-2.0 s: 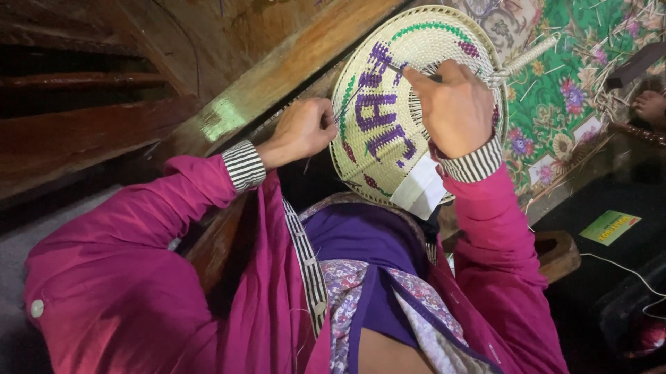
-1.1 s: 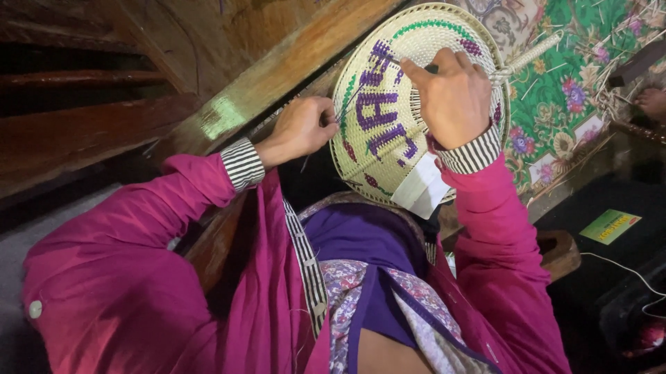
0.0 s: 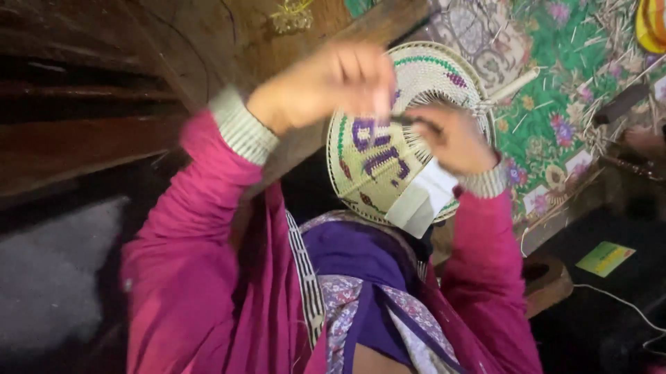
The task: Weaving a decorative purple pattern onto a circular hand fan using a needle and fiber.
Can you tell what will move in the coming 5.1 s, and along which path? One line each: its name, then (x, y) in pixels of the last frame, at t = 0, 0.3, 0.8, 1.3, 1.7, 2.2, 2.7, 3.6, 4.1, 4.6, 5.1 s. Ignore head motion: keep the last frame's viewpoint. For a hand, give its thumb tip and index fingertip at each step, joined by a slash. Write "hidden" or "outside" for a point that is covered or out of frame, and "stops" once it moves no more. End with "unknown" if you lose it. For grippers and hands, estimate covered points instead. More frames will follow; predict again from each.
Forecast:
round woven hand fan: (410, 135) (410, 135) (410, 135) (410, 135) (400, 128) (389, 123) (391, 127) (392, 126) (391, 127) stops
dark curved knife: (414, 122) (378, 170) (349, 143) stops
long metal needle: (361, 156) (395, 137) (387, 145) (402, 113) (414, 86) (431, 51) (443, 55) (443, 53) (430, 56) (428, 55) (422, 60)
purple fiber strand: (394, 100) (415, 86) (386, 105) (465, 89) (482, 14) (518, 7) (521, 27) (495, 35) (434, 54) (492, 38) (459, 33)
folded white paper: (423, 197) (423, 197) (423, 197) (423, 197) (399, 195) (385, 168) (390, 173) stops
left hand: (389, 103)/(386, 107) (401, 104)/(398, 105) (387, 112)/(385, 113) (340, 69)/(342, 66) (356, 61)/(388, 37) (373, 41)/(411, 31) (400, 50)/(413, 40) (400, 60)/(415, 43) (407, 65)/(412, 44) (403, 64)/(415, 45) (404, 57)/(413, 47)
right hand: (413, 124)/(403, 116) (385, 153)/(379, 143) (386, 144)/(385, 138) (461, 109)/(454, 108) (462, 35)/(459, 40) (472, 43)/(469, 54) (484, 54)/(479, 56) (485, 55)/(478, 54) (457, 62)/(453, 60) (475, 41)/(475, 46) (462, 45)/(463, 51)

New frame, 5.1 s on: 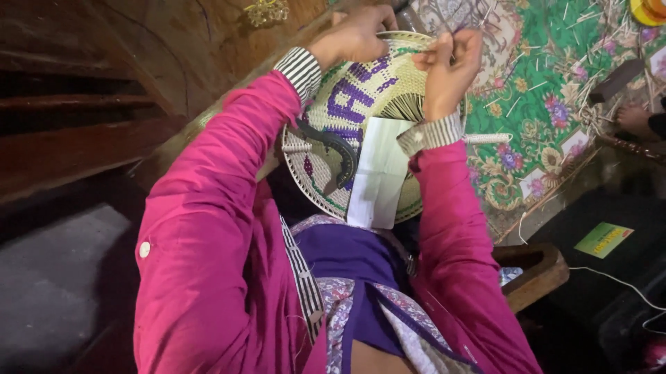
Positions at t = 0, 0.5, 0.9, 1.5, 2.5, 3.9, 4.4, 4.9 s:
purple fiber strand: (443, 21) (422, 50) (467, 11) (462, 16) (427, 19) hidden hidden (336, 77)
left hand: (386, 50)/(395, 38) (372, 36)/(389, 39) (367, 44)/(391, 46) (360, 46)/(391, 41) (390, 52)/(388, 43) (311, 103)/(301, 100) (357, 74)/(350, 54) (331, 85)/(326, 85)
right hand: (447, 34)/(448, 41) (436, 45)/(426, 46) (450, 33)/(448, 34) (445, 33)/(444, 39) (421, 35)/(421, 32) (385, 62)/(403, 45) (389, 65)/(430, 24) (390, 64)/(400, 41)

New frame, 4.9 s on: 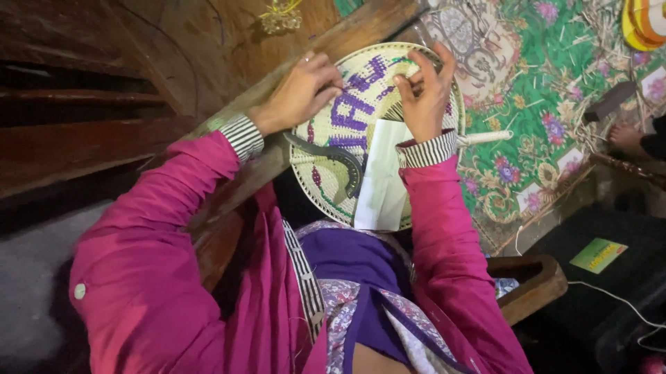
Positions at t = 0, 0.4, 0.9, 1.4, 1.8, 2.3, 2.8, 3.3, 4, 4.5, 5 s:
round woven hand fan: (377, 137) (376, 139) (374, 135) (377, 143) (377, 143) (377, 143) (386, 146) (392, 137) stops
dark curved knife: (340, 155) (340, 155) (340, 155) (325, 155) (366, 150) (399, 98) (392, 89) (427, 104) (454, 153) stops
purple fiber strand: (348, 85) (343, 90) (338, 93) (342, 93) (339, 95) (352, 97) (357, 95) (374, 100) (400, 108) (392, 134) (395, 157)
left hand: (342, 92)/(337, 92) (336, 96)/(331, 89) (327, 96)/(322, 93) (331, 97)/(326, 94) (331, 98)/(326, 96) (342, 101)/(337, 99) (348, 100)/(343, 96) (395, 154)/(391, 157) (405, 130)/(402, 121) (395, 122)/(392, 119) (357, 74)/(357, 81)
right hand: (398, 75)/(409, 54) (397, 73)/(400, 59) (398, 74)/(390, 64) (315, 191)/(316, 163) (379, 159)/(357, 137) (422, 101)/(409, 91) (420, 97)/(407, 83) (430, 96)/(423, 80) (397, 142)/(407, 124) (394, 150)/(394, 139) (397, 160)/(392, 161)

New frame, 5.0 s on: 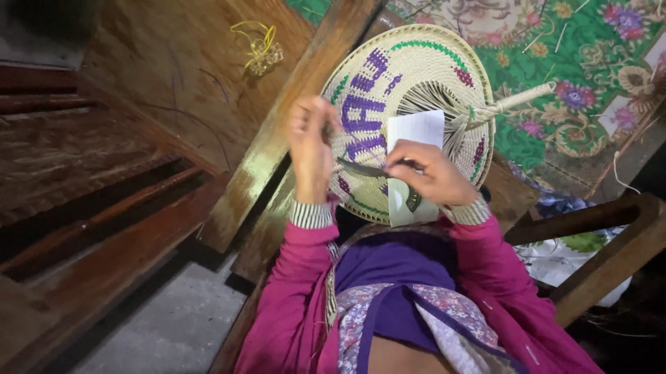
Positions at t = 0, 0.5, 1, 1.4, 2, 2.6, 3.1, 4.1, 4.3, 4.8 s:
round woven hand fan: (406, 123) (404, 123) (412, 123) (427, 115) (429, 115) (429, 115) (426, 114) stops
long metal needle: (364, 169) (428, 118) (410, 101) (360, 119) (358, 114) (366, 109) (378, 109) (339, 98) (336, 100) (341, 96)
purple fiber strand: (383, 164) (498, 71) (480, 61) (412, 82) (412, 62) (423, 59) (427, 69) (406, 76) (402, 74) hidden
folded white paper: (415, 156) (415, 156) (433, 147) (464, 156) (447, 155) stops
left hand: (320, 98)/(322, 105) (337, 66)/(337, 61) (313, 133)/(313, 118) (325, 146)/(316, 130) (326, 131)/(321, 127) (327, 124)/(334, 98) (325, 123)/(332, 105) (327, 116)/(333, 98) (330, 117)/(331, 99) (346, 119)/(330, 98)
right hand: (386, 167)/(383, 169) (470, 103)/(471, 105) (463, 72)/(466, 78) (395, 110)/(398, 118) (398, 97)/(400, 107) (408, 91)/(412, 101) (415, 94)/(422, 104) (357, 75)/(355, 75) (356, 74)/(354, 73) (338, 43)/(335, 44)

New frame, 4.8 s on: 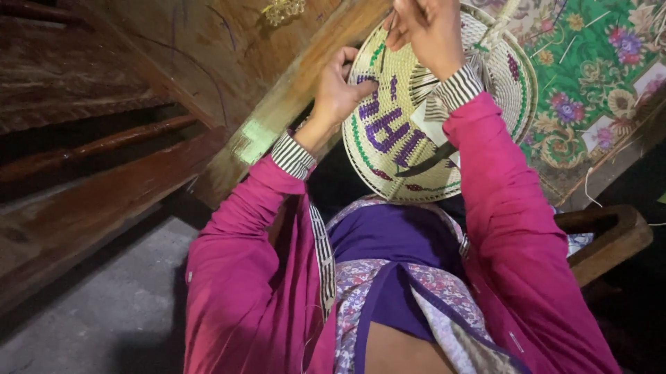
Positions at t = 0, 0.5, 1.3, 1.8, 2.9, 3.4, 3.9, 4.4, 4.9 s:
long metal needle: (382, 59) (381, 60) (383, 61) (398, 57) (402, 60) (392, 61) (386, 64) (410, 72) (391, 72)
purple fiber strand: hidden hidden hidden (420, 12) (424, 18) (399, 19) (376, 19) (425, 28) (371, 54)
left hand: (378, 87)/(365, 61) (365, 74)/(365, 59) (362, 83)/(369, 63) (363, 80)/(370, 67) (357, 67)/(367, 63) (373, 89)/(370, 67) (377, 90)/(371, 65) (366, 87)/(359, 52) (380, 99)/(371, 62)
right hand: outside (395, 4)/outside (403, 5)/outside (432, 19)/(424, 19) (444, 30)/(433, 31) (427, 7)/outside (412, 22)/(402, 19) (448, 45)/(441, 46) (417, 53)/(411, 47)

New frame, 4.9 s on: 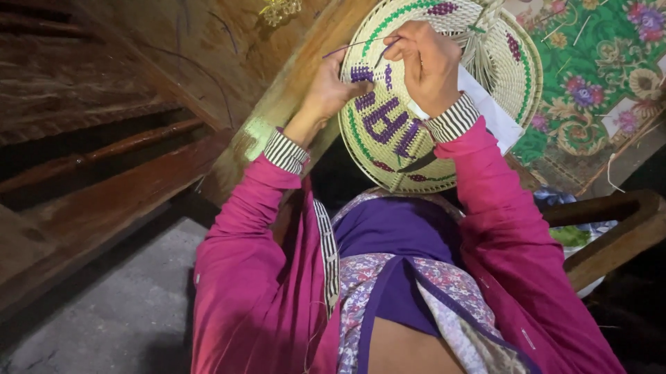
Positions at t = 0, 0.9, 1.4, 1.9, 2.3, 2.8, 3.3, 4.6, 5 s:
long metal needle: (380, 60) (418, 63) (433, 101) (393, 90) (385, 82) stops
purple fiber strand: (359, 44) (454, 21) (503, 51) (451, 42) (428, 40) (432, 43) (430, 42) (441, 34) (431, 41)
left hand: (375, 90)/(365, 54) (365, 58)/(351, 44) (350, 60)/(351, 38) (352, 69)/(351, 56) (347, 71)/(348, 62) stops
right hand: (404, 39)/(399, 33) (454, 33)/(455, 29) (479, 91)/(481, 97) (438, 81)/(437, 86) (422, 73)/(421, 80) (424, 73)/(424, 82) (425, 71)/(423, 82) (430, 64)/(432, 68) (429, 66)/(427, 74)

